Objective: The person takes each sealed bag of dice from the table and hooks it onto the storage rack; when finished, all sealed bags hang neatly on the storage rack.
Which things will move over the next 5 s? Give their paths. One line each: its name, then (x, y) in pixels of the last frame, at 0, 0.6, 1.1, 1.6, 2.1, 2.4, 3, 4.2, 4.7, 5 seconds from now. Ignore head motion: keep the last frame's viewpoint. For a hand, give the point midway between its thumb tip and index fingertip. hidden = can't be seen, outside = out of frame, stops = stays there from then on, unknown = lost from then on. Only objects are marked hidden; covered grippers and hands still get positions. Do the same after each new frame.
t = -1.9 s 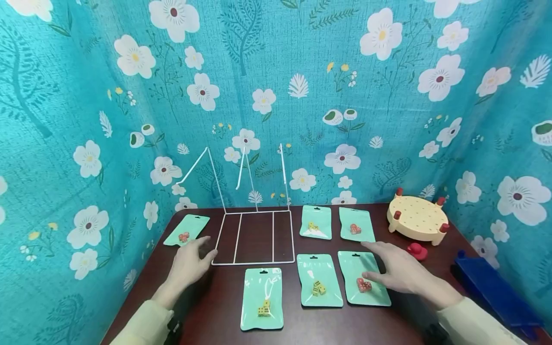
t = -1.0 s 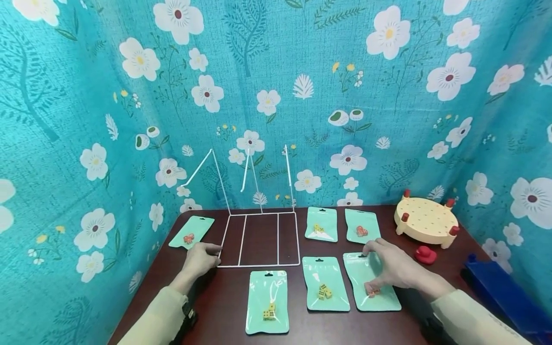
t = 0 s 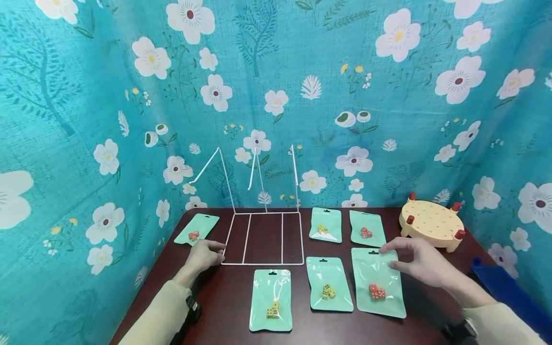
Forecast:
mint green bag of red dice: (378, 282) (365, 258) (340, 230) (313, 214) (300, 205) (299, 203) (298, 202) (295, 182) (293, 174) (294, 170)
right hand: (388, 261) (377, 240) (354, 214) (328, 196) (315, 188) (313, 187) (312, 185) (306, 163) (305, 156) (305, 152)

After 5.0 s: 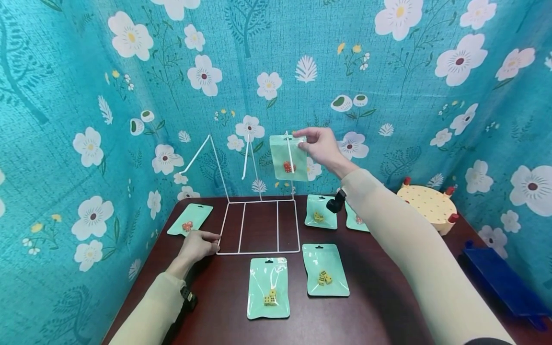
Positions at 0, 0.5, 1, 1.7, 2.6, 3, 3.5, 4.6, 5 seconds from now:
mint green bag of red dice: (356, 218) (356, 218) (356, 218) (356, 218) (368, 213) (369, 211) (366, 211) (377, 205) (383, 208)
right hand: (300, 140) (301, 137) (311, 143) (360, 194) (363, 208) (370, 210) (371, 197) (369, 191) (362, 192)

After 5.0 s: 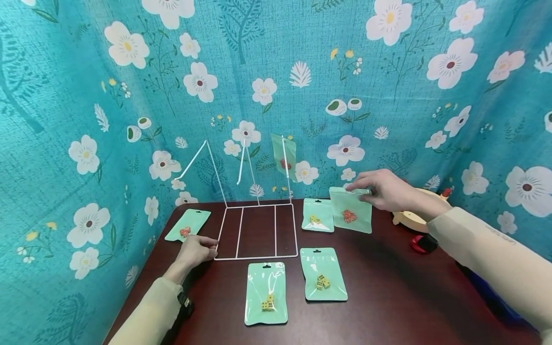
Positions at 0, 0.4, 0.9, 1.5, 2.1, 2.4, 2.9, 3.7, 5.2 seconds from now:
mint green bag of red dice: (351, 210) (337, 214) (321, 215) (295, 211) (287, 197) (287, 196) (288, 182) (290, 168) (286, 161)
right hand: (357, 195) (346, 198) (330, 199) (306, 194) (298, 181) (296, 178) (299, 166) (296, 148) (327, 187)

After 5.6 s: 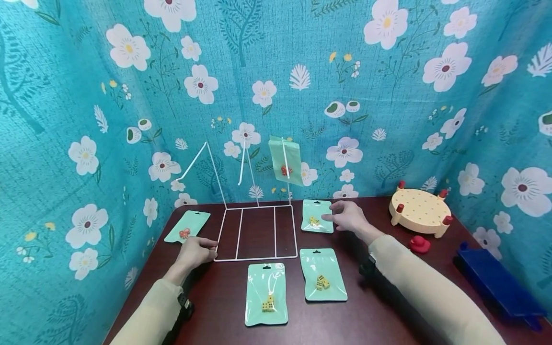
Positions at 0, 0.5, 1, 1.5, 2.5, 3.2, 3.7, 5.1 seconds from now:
mint green bag of yellow dice: (317, 217) (317, 216) (318, 213) (322, 214) (326, 216) (310, 222) (295, 223) (247, 214)
right hand: (332, 212) (330, 220) (331, 222) (335, 217) (343, 220) (328, 228) (315, 230) (271, 223)

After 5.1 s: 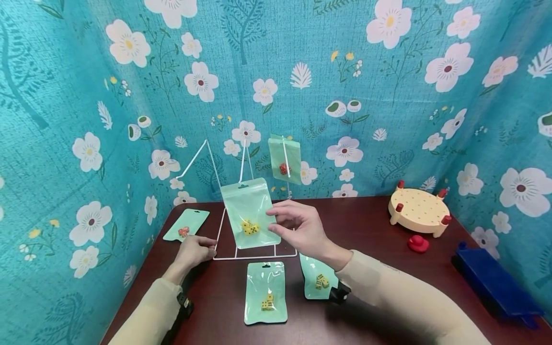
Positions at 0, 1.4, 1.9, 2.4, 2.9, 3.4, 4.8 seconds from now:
mint green bag of yellow dice: (250, 214) (249, 198) (249, 188) (248, 180) (248, 174) (247, 169) (249, 163)
right hand: (272, 222) (267, 205) (266, 194) (263, 186) (262, 179) (262, 173) (321, 240)

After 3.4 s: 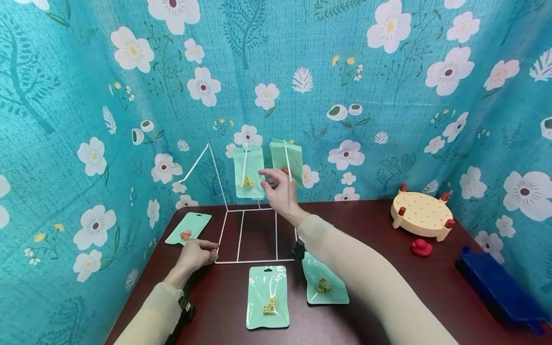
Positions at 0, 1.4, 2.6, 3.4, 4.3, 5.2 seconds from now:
mint green bag of yellow dice: (324, 280) (324, 280) (326, 277) (329, 268) (325, 246) (295, 236)
right hand: (264, 176) (323, 243) (333, 274) (341, 263) (341, 245) (312, 237)

